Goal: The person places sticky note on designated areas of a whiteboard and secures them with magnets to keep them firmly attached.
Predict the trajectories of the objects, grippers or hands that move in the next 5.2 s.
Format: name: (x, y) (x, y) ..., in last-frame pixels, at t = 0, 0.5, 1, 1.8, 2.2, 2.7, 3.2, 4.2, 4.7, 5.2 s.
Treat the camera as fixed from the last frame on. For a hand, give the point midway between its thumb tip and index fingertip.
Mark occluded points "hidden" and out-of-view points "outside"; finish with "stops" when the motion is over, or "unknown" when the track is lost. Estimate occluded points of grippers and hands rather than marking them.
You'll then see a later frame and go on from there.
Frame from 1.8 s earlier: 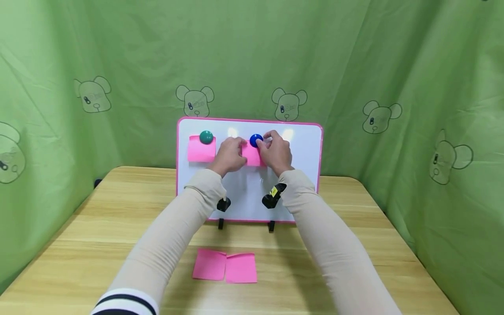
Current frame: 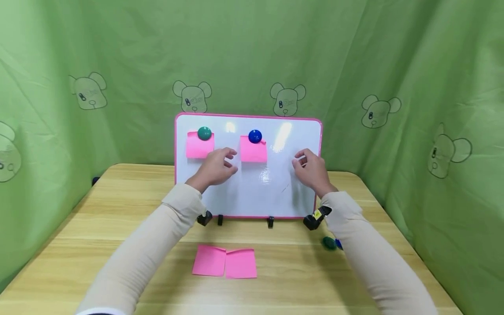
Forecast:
pink sticky note: (209, 261) (209, 261) (209, 261) (209, 261) (209, 261) (209, 261) (211, 259) (213, 241) (217, 235) (226, 228)
round green magnet: (329, 243) (329, 243) (329, 243) (329, 243) (327, 242) (328, 240) (328, 239) (325, 232) (325, 228) (323, 227)
left hand: (250, 161) (245, 178) (233, 198) (226, 229) (226, 236) (224, 244) (219, 242) (223, 227) (229, 221) (239, 218)
right hand: (306, 159) (316, 177) (324, 197) (330, 228) (333, 242) (336, 241) (336, 240) (333, 233) (333, 227) (332, 225)

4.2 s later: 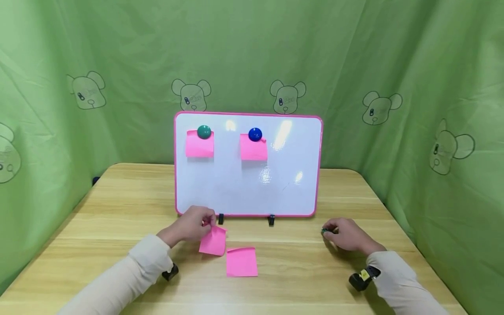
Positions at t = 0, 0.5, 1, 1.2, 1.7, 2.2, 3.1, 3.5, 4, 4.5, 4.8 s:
pink sticky note: (213, 241) (217, 234) (227, 227) (231, 224) (241, 212) (253, 206) (272, 190) (280, 183) (283, 173) (288, 167) (290, 162)
round green magnet: (326, 231) (326, 227) (324, 225) (324, 223) (323, 217) (322, 213) (318, 196) (315, 189) (313, 181) (312, 172) (310, 165)
left hand: (224, 226) (229, 220) (240, 217) (243, 215) (254, 202) (263, 198) (280, 186) (285, 182) (290, 175) (293, 166) (295, 162)
right hand: (334, 231) (334, 225) (333, 224) (333, 222) (332, 216) (331, 210) (330, 194) (329, 187) (327, 177) (325, 169) (323, 164)

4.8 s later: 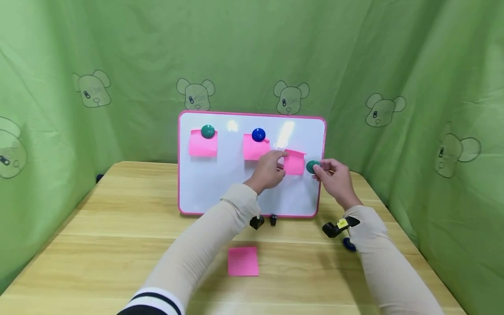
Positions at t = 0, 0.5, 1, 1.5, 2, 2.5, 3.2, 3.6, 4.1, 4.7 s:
pink sticky note: (293, 163) (297, 159) (295, 152) stops
round green magnet: (313, 166) (310, 157) (303, 148) (300, 142) stops
left hand: (298, 163) (301, 159) (298, 154) (300, 153) (301, 154) (301, 154) (303, 160) (292, 173) (268, 197) (250, 233)
right hand: (326, 165) (324, 156) (318, 148) (316, 143) (314, 141) (312, 146) (315, 149) (326, 162) (337, 185) (348, 222)

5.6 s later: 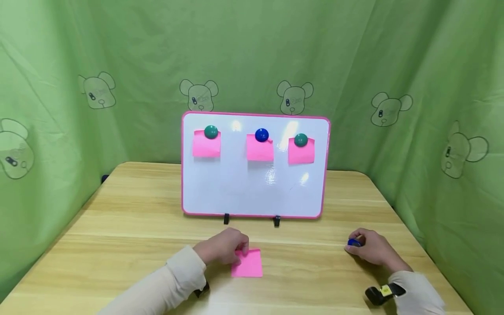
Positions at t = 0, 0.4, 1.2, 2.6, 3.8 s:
pink sticky note: (247, 263) (242, 253) (232, 226) (212, 192) (211, 191)
round blue magnet: (354, 242) (351, 239) (344, 228) (311, 194) (231, 181)
left hand: (252, 255) (249, 236) (242, 219) (220, 189) (217, 187)
right hand: (358, 240) (354, 237) (349, 227) (321, 193) (246, 180)

